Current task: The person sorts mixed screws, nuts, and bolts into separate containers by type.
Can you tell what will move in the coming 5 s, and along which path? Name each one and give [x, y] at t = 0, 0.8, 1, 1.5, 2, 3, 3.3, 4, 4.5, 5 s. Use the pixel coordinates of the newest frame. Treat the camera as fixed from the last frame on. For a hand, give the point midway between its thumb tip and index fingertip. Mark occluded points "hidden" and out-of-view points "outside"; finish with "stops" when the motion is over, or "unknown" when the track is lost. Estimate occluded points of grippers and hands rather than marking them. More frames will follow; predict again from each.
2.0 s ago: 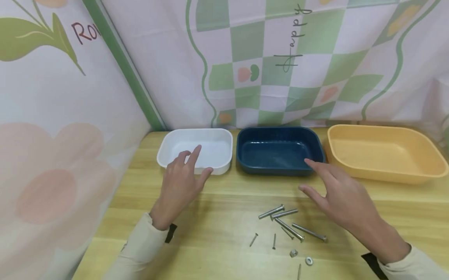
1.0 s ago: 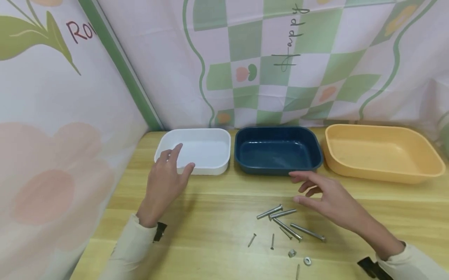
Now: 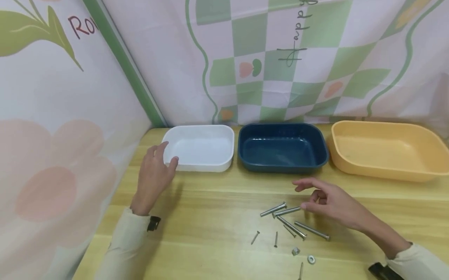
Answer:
left hand: [180, 151] [169, 149] stops
right hand: [305, 194] [308, 197] [310, 198] [310, 201] [311, 202] [300, 208] [299, 208] [298, 211] [299, 211] [295, 206]

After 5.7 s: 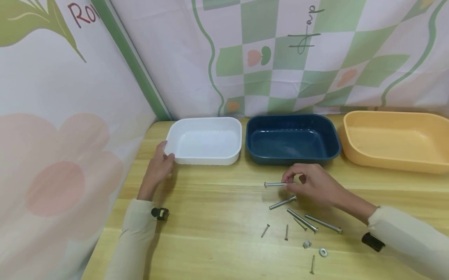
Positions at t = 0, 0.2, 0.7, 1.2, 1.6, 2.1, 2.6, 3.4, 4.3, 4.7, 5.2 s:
long silver bolt: [279, 184] [274, 182] [261, 172] [249, 162] [237, 154] [231, 151] [225, 151] [224, 143] stops
right hand: [293, 185] [288, 183] [276, 173] [263, 164] [253, 156] [245, 152] [239, 152] [240, 149] [252, 157] [261, 163] [272, 170]

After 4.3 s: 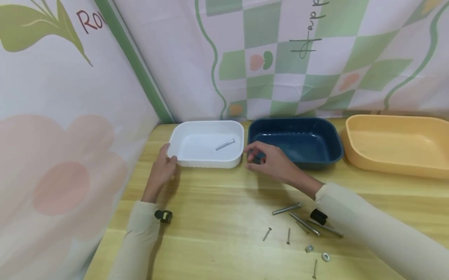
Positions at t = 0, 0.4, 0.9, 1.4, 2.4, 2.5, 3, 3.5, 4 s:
right hand: [254, 159] [263, 165] [274, 172] [287, 180] [306, 192] [305, 193] [299, 199] [296, 203] [296, 205]

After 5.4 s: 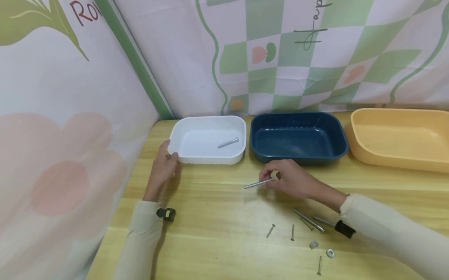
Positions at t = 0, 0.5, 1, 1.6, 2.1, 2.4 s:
long silver bolt: [258, 184] [249, 174] [240, 163] [236, 155] [233, 150] [230, 151]
right hand: [271, 183] [262, 175] [254, 165] [250, 155] [246, 151] [243, 152]

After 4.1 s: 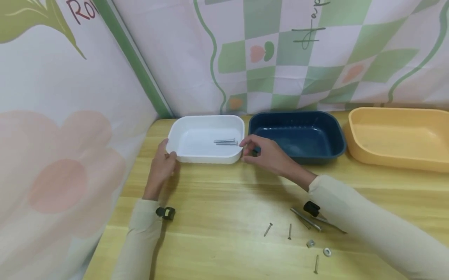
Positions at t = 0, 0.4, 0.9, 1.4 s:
right hand: [251, 153] [258, 157] [267, 166] [275, 173]

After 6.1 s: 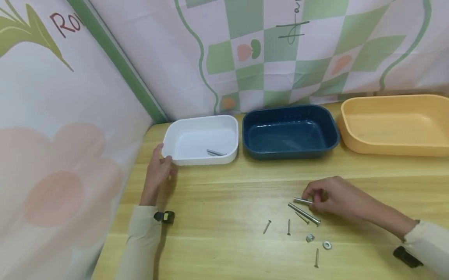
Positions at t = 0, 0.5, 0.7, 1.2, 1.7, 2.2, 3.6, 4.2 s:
long silver bolt: [311, 204] [294, 190] [285, 185] [270, 177] [256, 168] [244, 159] [219, 153] [220, 149]
right hand: [316, 204] [298, 191] [290, 186] [275, 177] [262, 168] [251, 159] [228, 151] [239, 146]

